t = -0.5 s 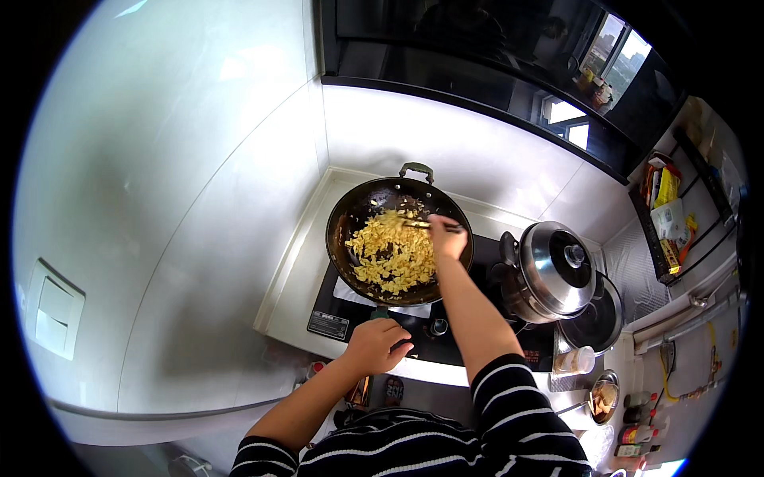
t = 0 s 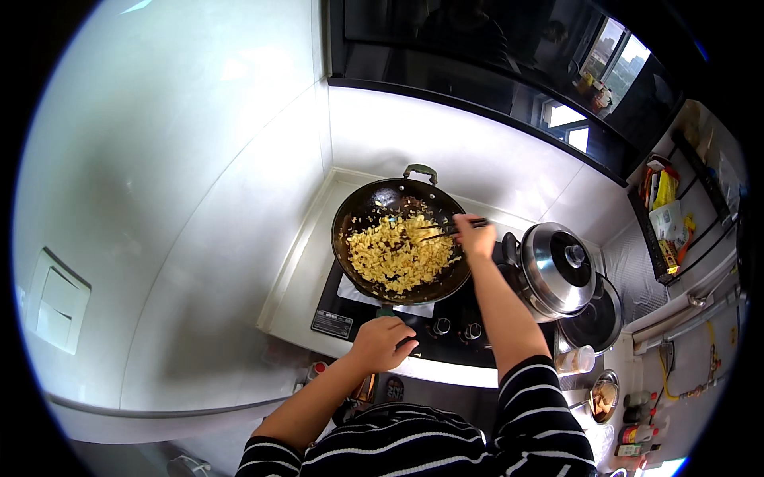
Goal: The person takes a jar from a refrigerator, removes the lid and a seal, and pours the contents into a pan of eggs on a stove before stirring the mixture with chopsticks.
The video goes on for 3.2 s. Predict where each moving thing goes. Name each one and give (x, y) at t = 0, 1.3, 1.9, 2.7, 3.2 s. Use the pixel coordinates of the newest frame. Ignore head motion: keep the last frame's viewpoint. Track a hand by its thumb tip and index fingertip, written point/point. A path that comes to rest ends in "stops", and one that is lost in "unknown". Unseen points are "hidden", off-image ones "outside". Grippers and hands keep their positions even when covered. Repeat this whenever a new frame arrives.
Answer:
pair of dark chopsticks: (451, 229) (406, 259) (442, 274) (425, 291) hidden
left hand: (415, 343)/(412, 336) (412, 345)/(409, 337) (413, 345)/(409, 337) (403, 326)/(401, 314) (411, 313)/(423, 304)
right hand: (455, 216)/(457, 221) (411, 250)/(412, 254) (440, 266)/(442, 266) (409, 285)/(411, 280) (470, 355)/(486, 328)

